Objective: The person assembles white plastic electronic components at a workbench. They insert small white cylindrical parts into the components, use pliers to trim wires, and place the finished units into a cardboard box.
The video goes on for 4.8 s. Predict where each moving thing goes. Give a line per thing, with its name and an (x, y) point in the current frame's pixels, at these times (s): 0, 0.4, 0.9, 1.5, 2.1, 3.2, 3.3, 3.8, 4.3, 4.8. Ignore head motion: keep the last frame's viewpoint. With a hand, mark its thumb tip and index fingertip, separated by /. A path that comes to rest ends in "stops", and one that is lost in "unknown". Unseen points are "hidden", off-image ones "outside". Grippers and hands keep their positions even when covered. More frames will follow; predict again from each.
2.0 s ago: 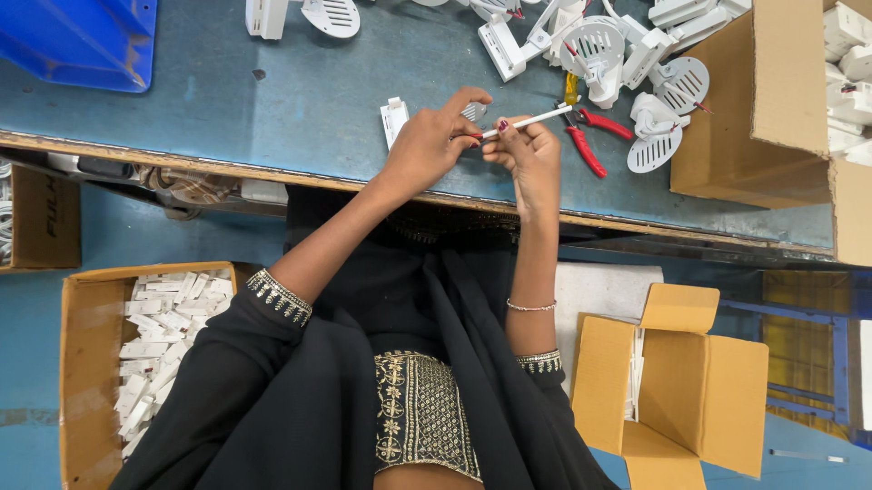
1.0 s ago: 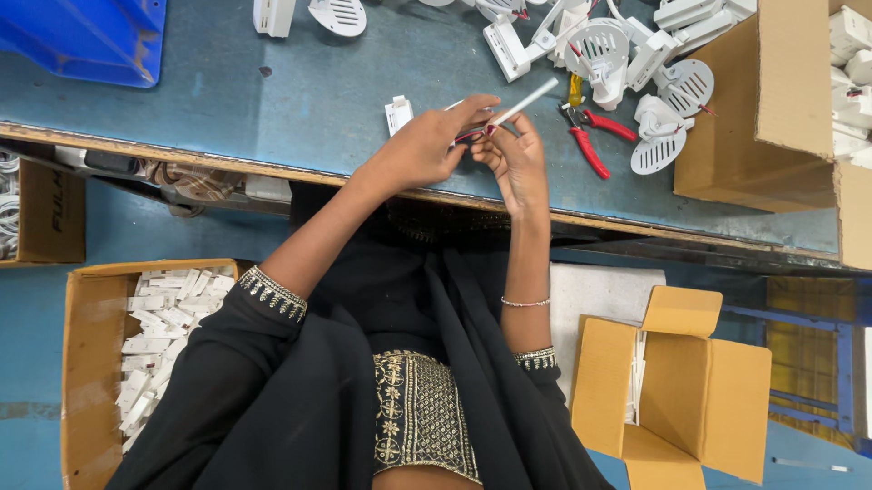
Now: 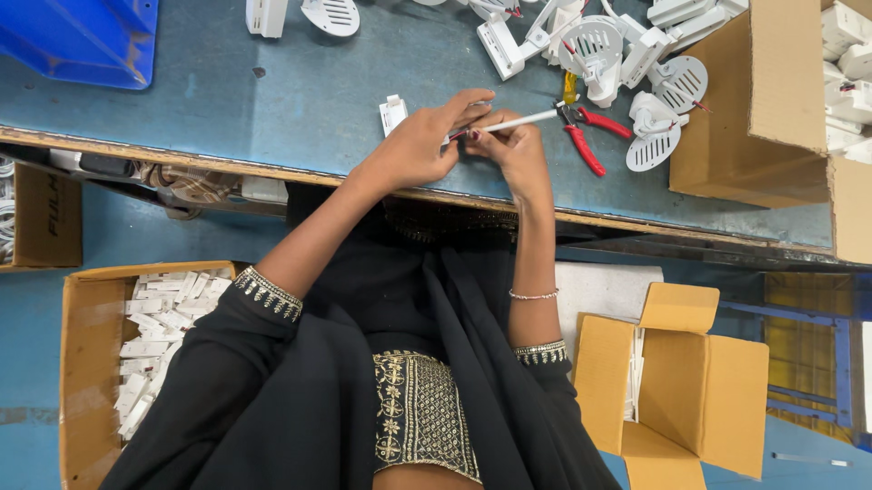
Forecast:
thin white sleeve tube: (518, 122) (511, 115) (490, 110) (491, 113) (479, 123) (468, 126) (469, 126) (470, 131) stops
left hand: (455, 142)/(487, 90) (457, 142)/(487, 91) (434, 144)/(486, 90) (436, 142)/(479, 90) (437, 141)/(480, 92) (436, 140)/(477, 91) (435, 141)/(476, 91) (436, 142)/(478, 94) (427, 126)/(454, 80) (429, 125)/(450, 92)
right hand: (473, 130)/(474, 129) (467, 125)/(461, 129) (468, 117)/(465, 119) (463, 120)/(459, 119) (464, 124)/(460, 125) (457, 128)/(456, 133) (461, 129)/(459, 131) (460, 131)/(458, 136) (466, 134)/(460, 129) (459, 132)/(462, 145)

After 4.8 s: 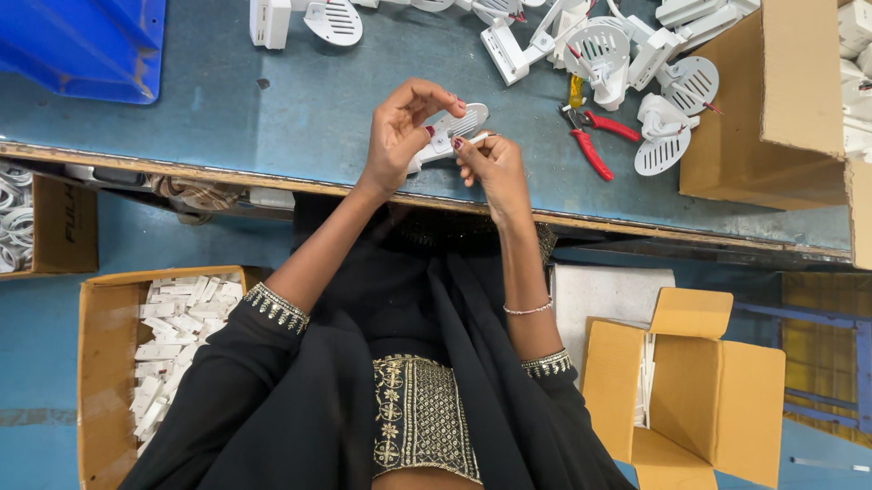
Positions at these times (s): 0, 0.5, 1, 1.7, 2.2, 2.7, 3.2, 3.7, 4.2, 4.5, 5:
white plastic fixture with slotted disc: (441, 137) (435, 136) (435, 138) (435, 130) (432, 132) (432, 138) (430, 153) stops
thin white sleeve tube: (471, 140) (469, 139) (472, 137) (480, 134) (508, 141) (507, 139) (501, 145) (496, 131) stops
red-handled cutting pliers: (594, 135) (594, 135) (594, 135) (594, 135) (594, 135) (586, 142) (611, 131) (545, 179) (534, 179) (537, 175) (534, 164)
left hand: (426, 135)/(446, 102) (420, 135)/(443, 109) (420, 137)/(442, 118) (477, 144)/(481, 132) (483, 150)/(483, 144) (505, 146)/(503, 137) (510, 144)/(511, 143) (512, 129)/(517, 134) (513, 124)/(510, 133) stops
right hand: (458, 141)/(462, 153) (460, 135)/(457, 150) (460, 141)/(458, 140) (485, 131)/(480, 136) (542, 133)/(551, 127) (583, 166)/(608, 131) (592, 153)/(594, 136) (534, 192)/(523, 189) (523, 188)/(515, 186) (522, 181)/(514, 181) (514, 175)/(514, 177)

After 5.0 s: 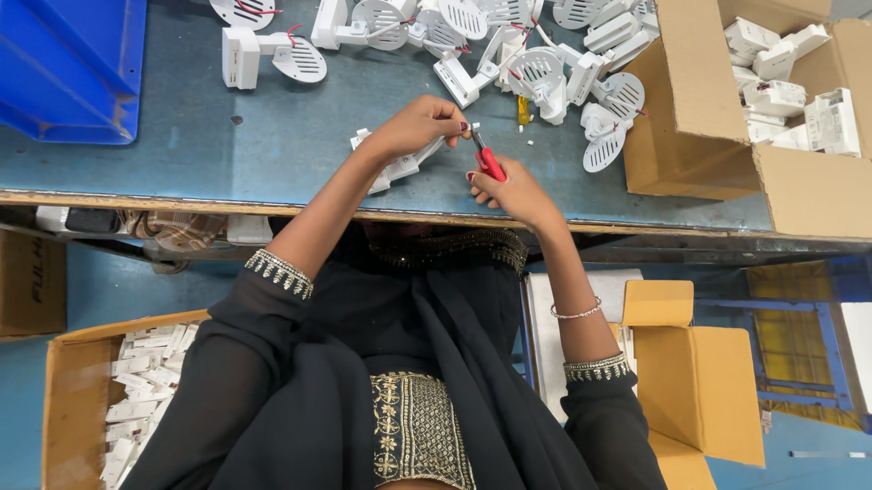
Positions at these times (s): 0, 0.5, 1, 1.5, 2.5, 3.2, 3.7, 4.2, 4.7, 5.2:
thin white sleeve tube: (450, 133) (451, 134) (449, 134) (451, 145) (444, 141) (434, 150) stops
red-handled cutting pliers: (489, 163) (493, 162) (486, 165) (498, 167) (536, 143) stops
left hand: (463, 126)/(465, 138) (464, 130)/(465, 139) (465, 125)/(465, 137) (467, 136)/(467, 146) (449, 97)/(456, 125) (438, 90)/(448, 107) (437, 89)/(446, 105) (439, 92)/(448, 107) (444, 109)/(447, 122) (445, 110)/(446, 124)
right hand: (474, 176)/(474, 179) (479, 166)/(492, 172) (467, 174)/(475, 185) (484, 175)/(496, 168) (519, 145)/(546, 126) (424, 149)/(422, 155) (422, 150)/(421, 159) (423, 154)/(420, 159) stops

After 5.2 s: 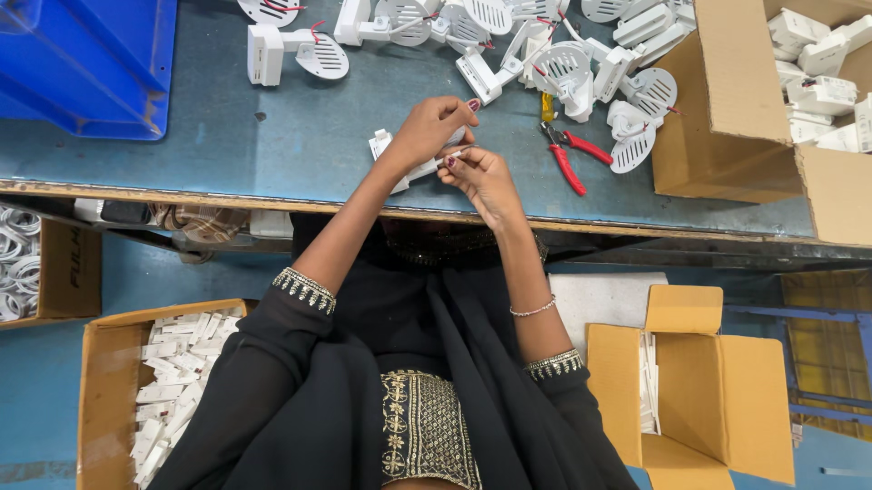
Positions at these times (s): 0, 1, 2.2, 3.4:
left hand: (470, 111)/(471, 125) (474, 111)/(471, 123) (458, 156)/(454, 149) (454, 158)/(448, 156)
right hand: (450, 158)/(445, 156) (471, 147)/(467, 154) stops

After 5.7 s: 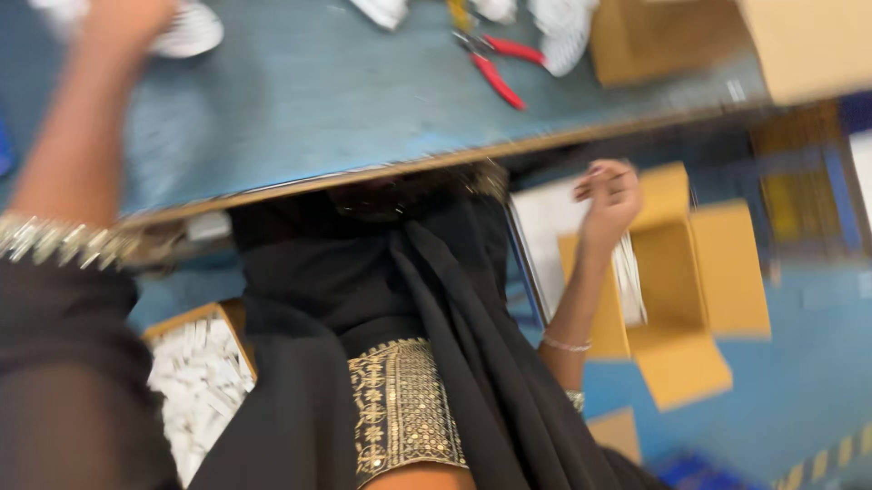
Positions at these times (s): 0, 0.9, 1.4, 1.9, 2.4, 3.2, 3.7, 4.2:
white plastic fixture with slotted disc: (153, 24) (335, 110) (404, 141) (382, 131) stops
thin white sleeve tube: hidden hidden (605, 179) (512, 127) (503, 129) (507, 134) (496, 132) (473, 129)
left hand: outside (353, 59)/(364, 58) (442, 122)/(450, 117) (432, 122)/(441, 115) (431, 125)/(440, 117) (435, 126)/(441, 119) (437, 134)/(444, 110) (434, 109)/(450, 92)
right hand: (604, 165)/(600, 169) (638, 245)/(632, 251) (607, 182)/(609, 167) (501, 124)/(511, 119) (497, 118)/(501, 122) (500, 120)/(505, 120) (486, 121)/(488, 123) (452, 124)/(449, 119)

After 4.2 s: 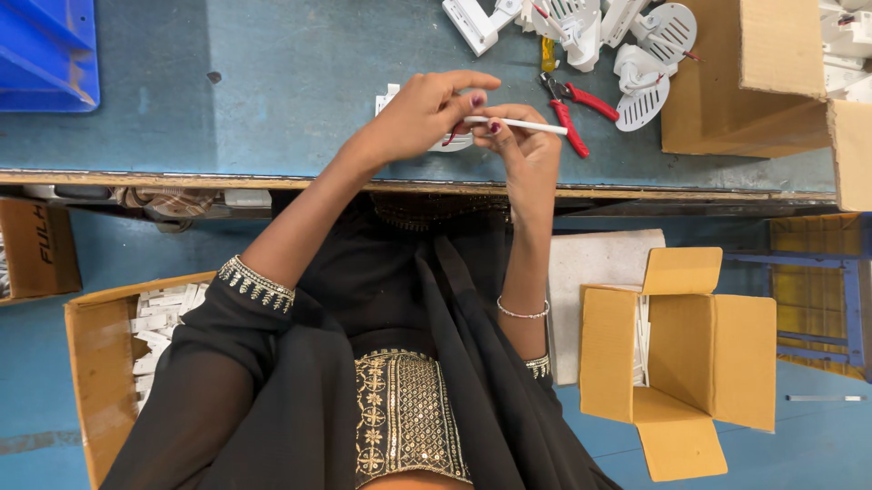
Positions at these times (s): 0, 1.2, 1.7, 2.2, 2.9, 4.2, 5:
thin white sleeve tube: (516, 124) (511, 124) (497, 106) (498, 131) (494, 121) (475, 119) (474, 119)
left hand: (478, 102)/(493, 86) (460, 92)/(493, 90) (427, 74)/(435, 78) (436, 80)/(436, 86) stops
right hand: (496, 117)/(492, 113) (465, 135)/(464, 133) (457, 126)/(454, 121) (476, 129)/(473, 121) (461, 123)/(455, 119) stops

